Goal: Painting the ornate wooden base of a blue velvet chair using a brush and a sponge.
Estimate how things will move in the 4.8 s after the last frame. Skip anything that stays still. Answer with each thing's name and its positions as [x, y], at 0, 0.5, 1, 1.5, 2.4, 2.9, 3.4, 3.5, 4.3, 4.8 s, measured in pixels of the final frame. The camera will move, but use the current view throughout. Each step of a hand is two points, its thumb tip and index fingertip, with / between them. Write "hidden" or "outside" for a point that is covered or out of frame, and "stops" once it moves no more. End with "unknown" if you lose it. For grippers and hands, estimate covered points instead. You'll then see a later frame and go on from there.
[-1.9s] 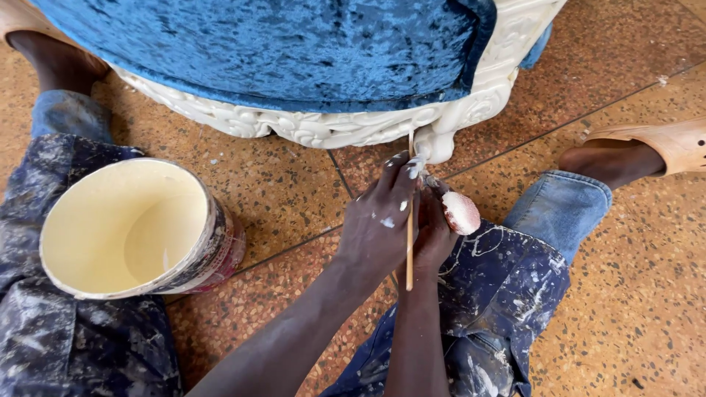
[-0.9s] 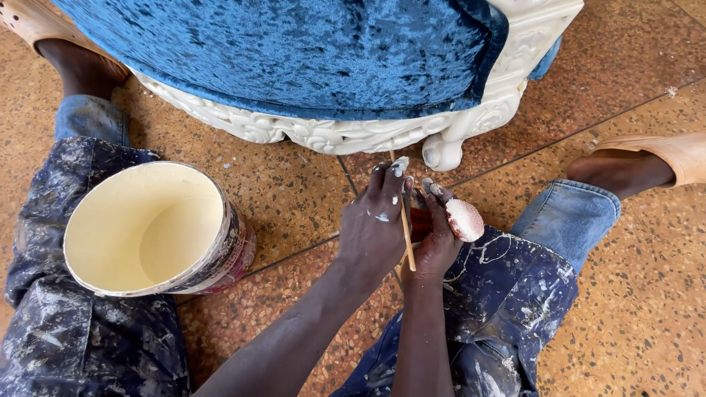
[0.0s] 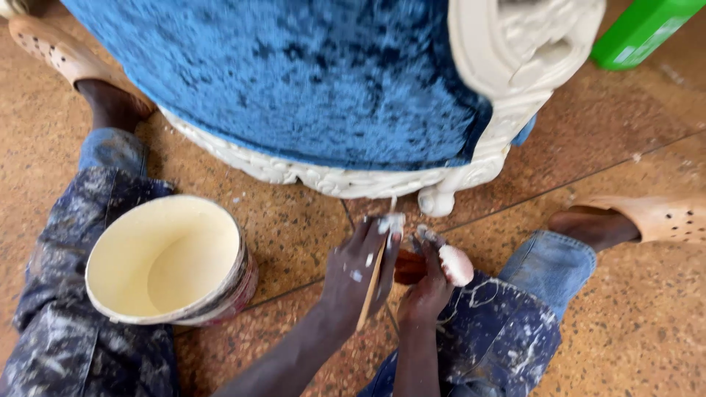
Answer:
thin wooden paintbrush: [377, 262] [90, 205] [176, 217] [46, 225] [295, 257] [315, 255] [324, 250] [318, 254] [324, 254] [316, 252]
orange sponge with white-painted end: [441, 266] [372, 267] [298, 269] [321, 277] [364, 261] [372, 261] [378, 263] stops
left hand: [399, 240]/[399, 223] [144, 204]/[167, 243] [179, 220]/[178, 233] outside/[25, 223] [316, 233]/[323, 217] [327, 230]/[323, 210] [336, 227]/[336, 206] [332, 230]/[333, 212] [338, 230]/[341, 214] [329, 228]/[326, 211]
right hand: [426, 240]/[430, 249] [355, 251]/[345, 254] [276, 260]/[287, 248] [299, 269]/[309, 255] [348, 253]/[351, 244] [349, 248]/[358, 237] [351, 249]/[362, 234] stops

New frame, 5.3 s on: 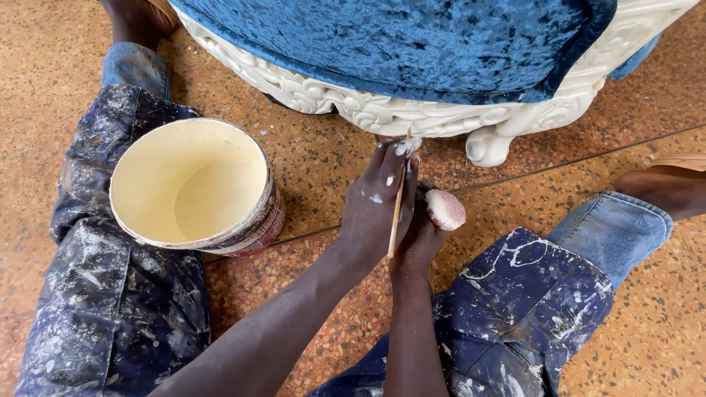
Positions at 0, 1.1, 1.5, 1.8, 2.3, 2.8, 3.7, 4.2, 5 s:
thin wooden paintbrush: [400, 193] [385, 196] [384, 190] [385, 200] [332, 207] [338, 171] [324, 182] [337, 172] [202, 135]
orange sponge with white-painted end: [441, 210] [437, 208] [437, 211] [437, 212] [429, 208] [413, 213] [411, 213] [404, 210] [204, 300]
left hand: [417, 165]/[415, 144] [408, 164]/[413, 144] [403, 169]/[401, 156] [410, 171]/[413, 154] [358, 170]/[373, 155] [363, 141]/[362, 120] [359, 142]/[365, 122] [360, 147]/[356, 119] [213, 146]/[208, 162]
right hand: [413, 192]/[424, 177] [411, 196]/[417, 189] [414, 189]/[421, 192] [412, 192]/[420, 189] [405, 187]/[411, 189] [391, 196]/[399, 193] [383, 198]/[395, 193] [378, 200]/[399, 178] [183, 284]/[177, 266]

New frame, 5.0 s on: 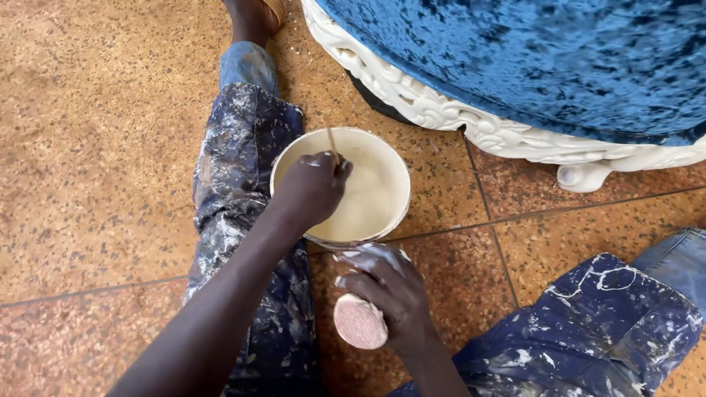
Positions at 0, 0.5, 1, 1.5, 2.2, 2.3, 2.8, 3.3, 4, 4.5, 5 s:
thin wooden paintbrush: [335, 154] [157, 166] [404, 196] [454, 208] [469, 214] [470, 219] [476, 218] [475, 219] [475, 219] [326, 154] [318, 152]
orange sponge with white-painted end: [362, 318] [462, 268] [507, 245] [516, 242] [522, 243] [523, 244] [525, 248] [518, 246] [522, 253] [480, 246] [450, 240]
left hand: [346, 167]/[333, 179] [159, 152]/[183, 173] [447, 178]/[455, 171] [491, 176]/[490, 155] [494, 184]/[496, 160] [496, 185]/[499, 162] [503, 185]/[506, 163] [511, 184]/[511, 162] [507, 195]/[507, 177] [367, 161]/[370, 186] [336, 165]/[334, 175]
right hand: [339, 300]/[337, 283] [433, 240]/[450, 241] [481, 215]/[490, 214] [494, 220]/[498, 211] [495, 221]/[500, 207] [496, 223]/[502, 212] [501, 226]/[504, 216] [498, 227]/[500, 206] [502, 231]/[507, 214] unknown

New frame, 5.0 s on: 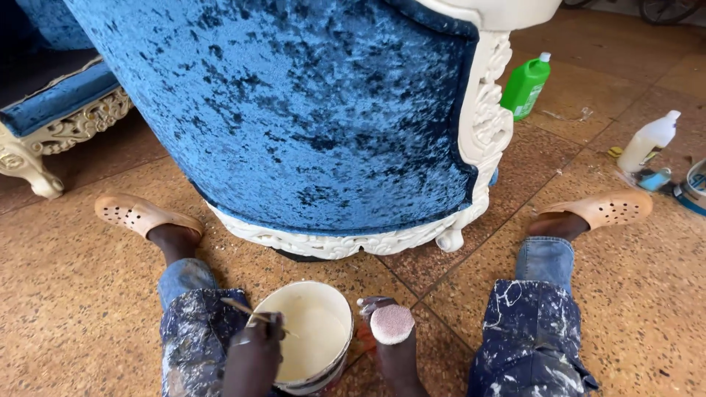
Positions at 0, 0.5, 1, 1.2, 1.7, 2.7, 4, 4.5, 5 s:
thin wooden paintbrush: [259, 318] [198, 356] [308, 309] [317, 302] [324, 289] [345, 299] [352, 297] [371, 300] [287, 316]
orange sponge with white-painted end: [387, 326] [389, 328] [395, 316] [394, 318] [398, 310] [409, 307] [409, 311] [409, 309] [403, 314]
left hand: [276, 320]/[278, 328] [167, 359]/[188, 360] [318, 289]/[326, 283] [327, 278]/[334, 273] [339, 268]/[348, 267] [352, 280]/[350, 269] [358, 284]/[353, 270] [363, 298]/[359, 274] [317, 303]/[326, 314]
right hand: [393, 383]/[394, 370] [375, 330]/[376, 316] [372, 307]/[372, 296] [375, 312]/[374, 303] [380, 304]/[381, 287] [390, 299]/[392, 284] [387, 306]/[392, 288] [390, 306]/[386, 295] [380, 310]/[385, 297]

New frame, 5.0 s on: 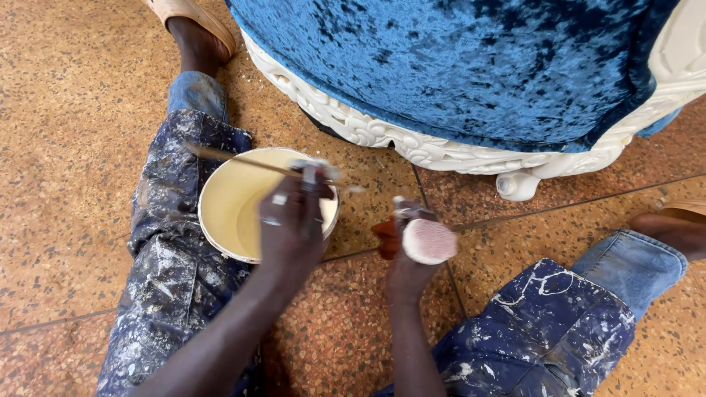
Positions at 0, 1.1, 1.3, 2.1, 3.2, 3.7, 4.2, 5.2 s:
thin wooden paintbrush: [276, 169] [113, 179] [237, 211] [404, 235] [401, 229] [399, 232] [397, 233] [411, 238]
orange sponge with white-painted end: [421, 240] [397, 244] [430, 250] [466, 260] [468, 261] [467, 263] [464, 259] [488, 269]
left hand: [319, 172]/[327, 191] [81, 167]/[110, 175] [258, 195]/[268, 193] [416, 216]/[421, 199] [413, 207]/[416, 198] [413, 209]/[415, 201] [409, 212]/[414, 204] [428, 217]/[431, 211]
right hand: [397, 222]/[410, 211] [372, 226]/[377, 222] [408, 234]/[418, 219] [449, 233]/[463, 227] [450, 232]/[462, 226] [449, 232]/[469, 225] [447, 238]/[467, 229] [474, 237]/[482, 233]

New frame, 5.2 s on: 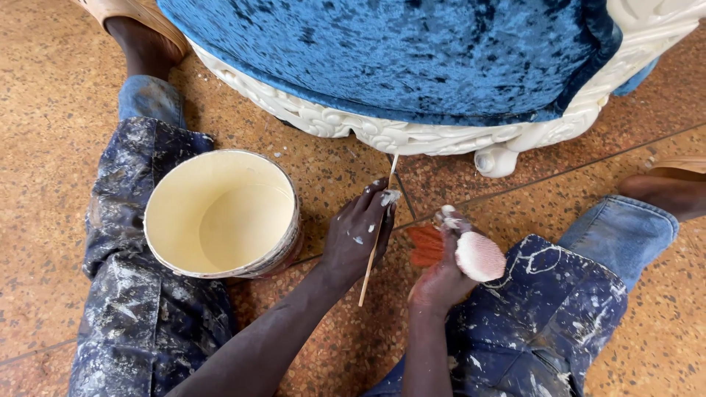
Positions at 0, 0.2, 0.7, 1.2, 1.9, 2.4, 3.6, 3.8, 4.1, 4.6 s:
thin wooden paintbrush: [378, 228] [379, 223] [384, 224] [384, 225] [384, 236] [367, 227] [375, 300] [325, 287] [290, 254] [306, 291]
orange sponge with white-painted end: [466, 254] [484, 258] [486, 260] [485, 261] [482, 263] [454, 269] [388, 239] [306, 234] [257, 222] [188, 211]
left hand: [394, 204]/[397, 197] [390, 201]/[393, 194] [396, 199]/[400, 190] [399, 202]/[404, 192] [395, 217]/[395, 198] [379, 204]/[374, 187] [301, 313]/[301, 302] [256, 294]/[244, 254] [240, 251]/[226, 226] [171, 203]/[179, 192]
right hand: [448, 220]/[457, 216] [464, 224]/[477, 221] [469, 225]/[477, 225] [466, 228]/[481, 226] [463, 241]/[476, 233] [431, 250]/[441, 237] [358, 238]/[363, 231] [303, 239]/[337, 230] [267, 245]/[284, 233] [302, 235]/[288, 238]

